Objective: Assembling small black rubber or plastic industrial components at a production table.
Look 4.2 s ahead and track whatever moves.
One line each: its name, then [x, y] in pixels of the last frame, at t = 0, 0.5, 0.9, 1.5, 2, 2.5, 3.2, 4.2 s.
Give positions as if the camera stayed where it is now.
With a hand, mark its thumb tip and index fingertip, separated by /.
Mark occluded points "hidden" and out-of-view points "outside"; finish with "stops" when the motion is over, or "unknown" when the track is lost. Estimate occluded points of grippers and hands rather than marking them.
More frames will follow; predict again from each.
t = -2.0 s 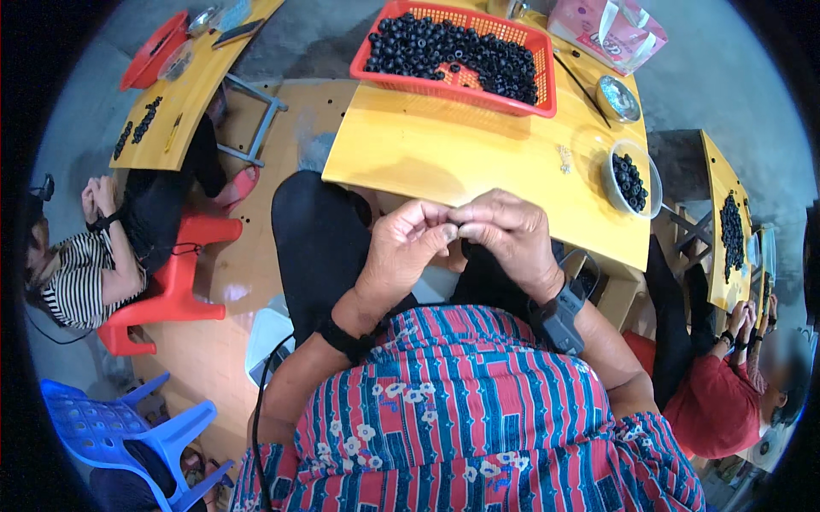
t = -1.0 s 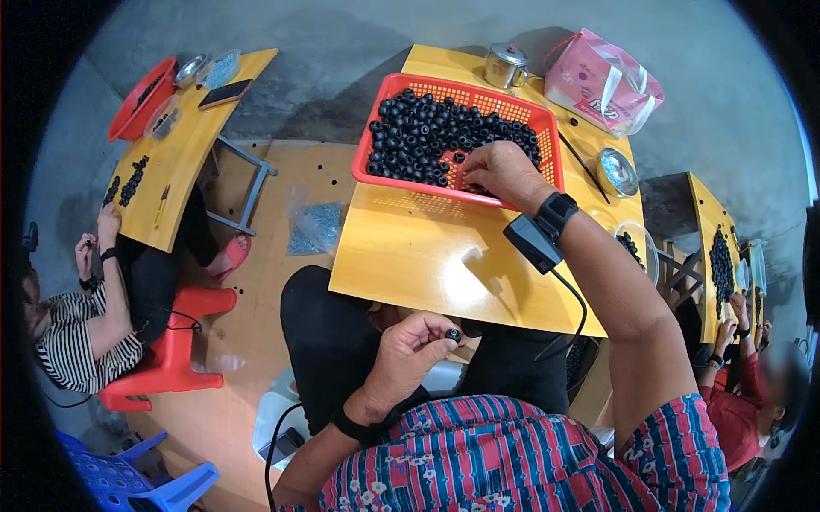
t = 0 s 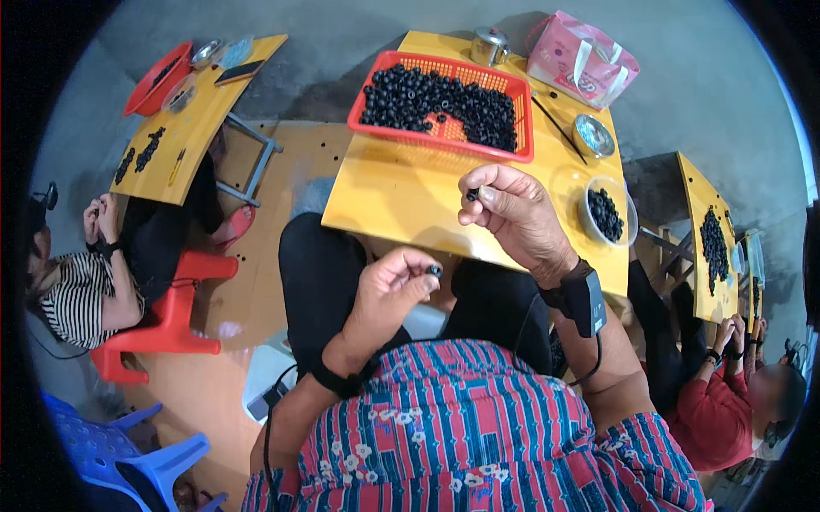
black rounded plastic cap: [434, 271] [432, 288] [430, 291] [428, 296] [427, 296] [428, 294] [428, 292] [422, 289]
small black ring insert: [473, 195] [462, 272] [444, 277] [432, 293] [434, 293] hidden hidden hidden
left hand: [432, 280]/[433, 271] [431, 299]/[431, 286] [432, 300]/[434, 288] [428, 308]/[424, 297] [430, 308]/[422, 299] [429, 302]/[422, 298] [427, 301]/[422, 295] [423, 295]/[418, 291]
right hand: [486, 190]/[472, 182] [477, 267]/[457, 265] [456, 266]/[439, 271] [441, 278]/[429, 284] [438, 281]/[433, 289] [431, 289]/[429, 284] [439, 286]/[428, 281] [436, 281]/[431, 277]

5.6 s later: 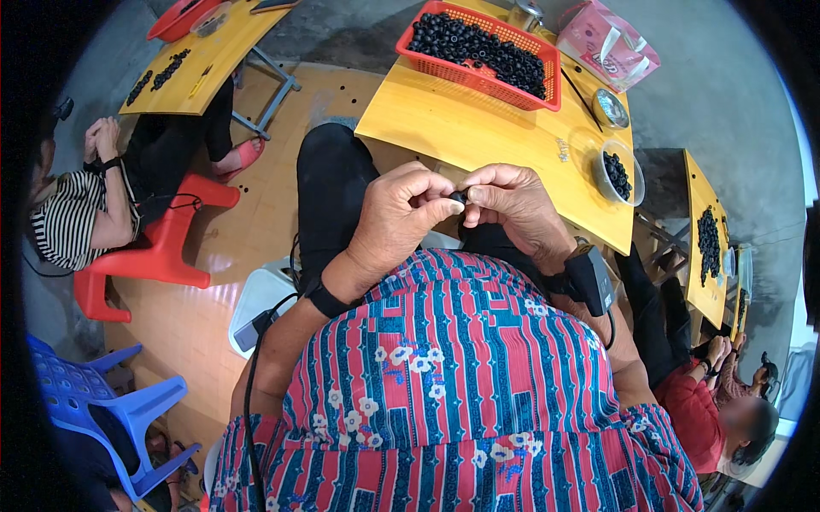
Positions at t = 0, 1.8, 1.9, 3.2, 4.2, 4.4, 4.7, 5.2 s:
left hand: [450, 206]/[447, 198] [448, 201]/[444, 191] [448, 201]/[444, 191] [456, 210]/[455, 178] [451, 208]/[456, 187] [448, 207]/[452, 192] stops
right hand: [472, 190]/[463, 186] [469, 187]/[457, 182] [469, 187]/[457, 182] [461, 200]/[446, 203] [478, 189]/[449, 197] [477, 191]/[451, 199] [472, 192]/[451, 200] [465, 191]/[456, 182]

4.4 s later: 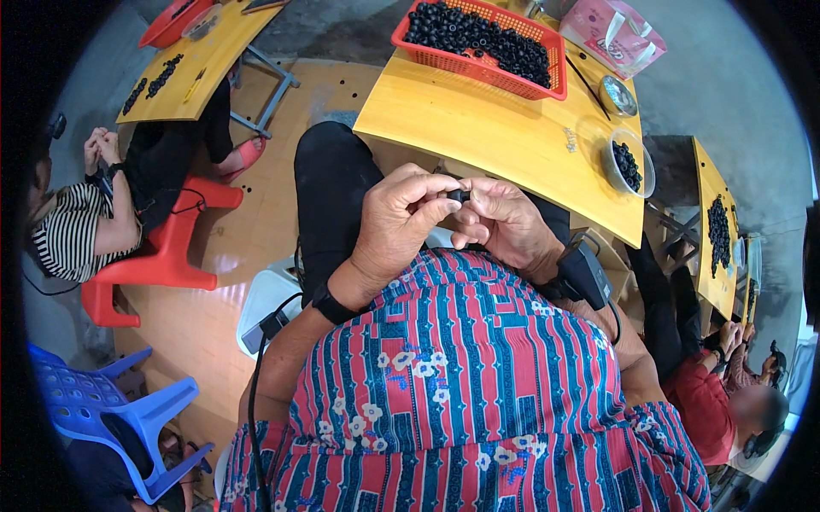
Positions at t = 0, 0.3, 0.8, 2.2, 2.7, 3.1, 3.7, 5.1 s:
left hand: [451, 205]/[454, 189] [449, 202]/[453, 184] [448, 198]/[449, 186] [452, 200]/[456, 189] [449, 204]/[454, 186] [460, 210]/[460, 173] [457, 196]/[462, 174] [426, 197]/[439, 181]
right hand: [480, 188]/[454, 197] [475, 189]/[453, 198] [468, 188]/[459, 179] [474, 185]/[457, 198] [468, 188]/[451, 198] [465, 196]/[445, 201] [456, 191]/[438, 195] [563, 116]/[560, 110]

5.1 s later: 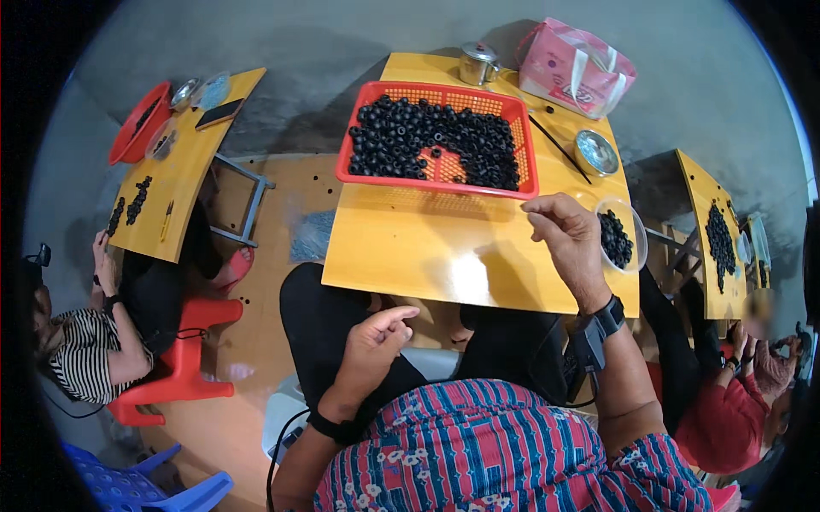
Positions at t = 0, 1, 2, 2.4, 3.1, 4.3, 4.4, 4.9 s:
left hand: [406, 332]/[416, 311] [418, 324]/[428, 303] [441, 328]/[446, 314] [445, 325]/[447, 317] [436, 332]/[438, 324] [440, 340]/[442, 331] stops
right hand: [531, 218]/[526, 211] [457, 164]/[448, 158] [454, 319]/[436, 297] [507, 273]/[507, 262] [551, 254]/[553, 243] [542, 252]/[543, 246] stops

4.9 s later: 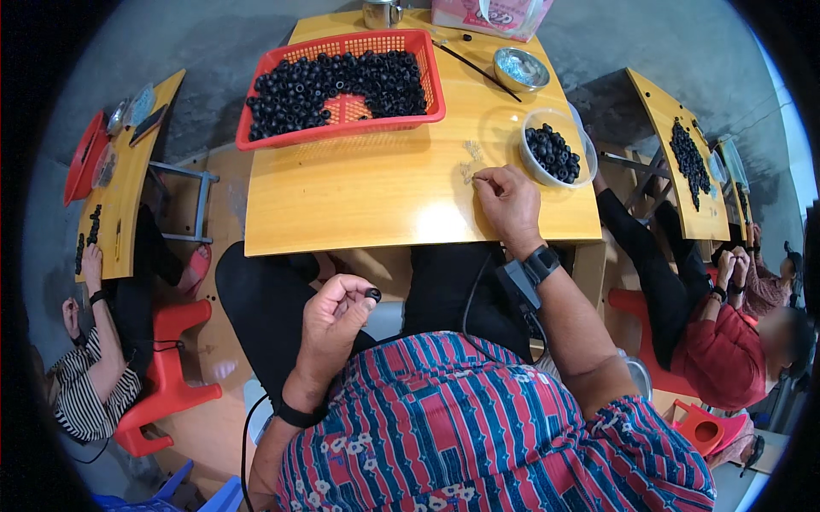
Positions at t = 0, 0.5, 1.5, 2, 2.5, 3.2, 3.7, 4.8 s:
right hand: [481, 182]/[482, 180] [477, 180]/[477, 177] [476, 184]/[477, 181] [474, 178]/[473, 174] [471, 171]/[470, 167] stops

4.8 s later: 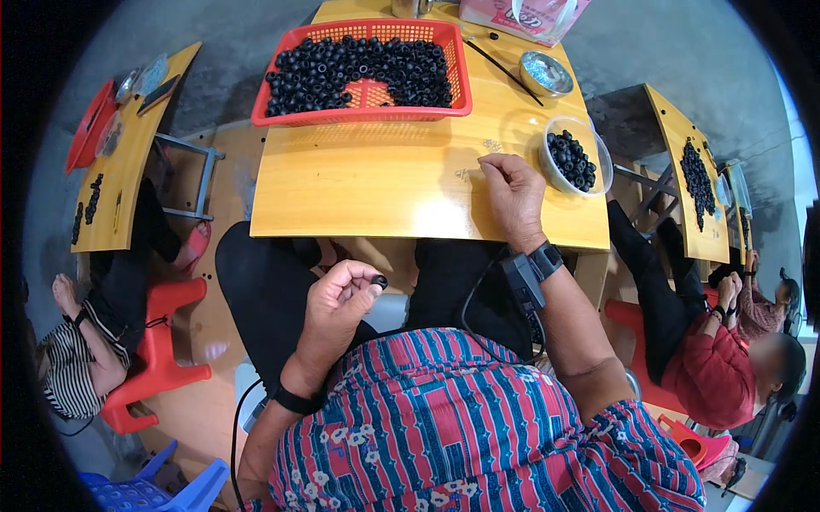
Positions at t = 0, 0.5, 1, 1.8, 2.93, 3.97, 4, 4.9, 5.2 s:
right hand: [484, 168]/[483, 166] [474, 180]/[477, 175] [474, 181]/[476, 178] [485, 182]/[485, 173] [482, 181]/[485, 170] [481, 180]/[484, 167] [481, 179]/[483, 167] [492, 187]/[490, 173] [490, 185]/[492, 180]

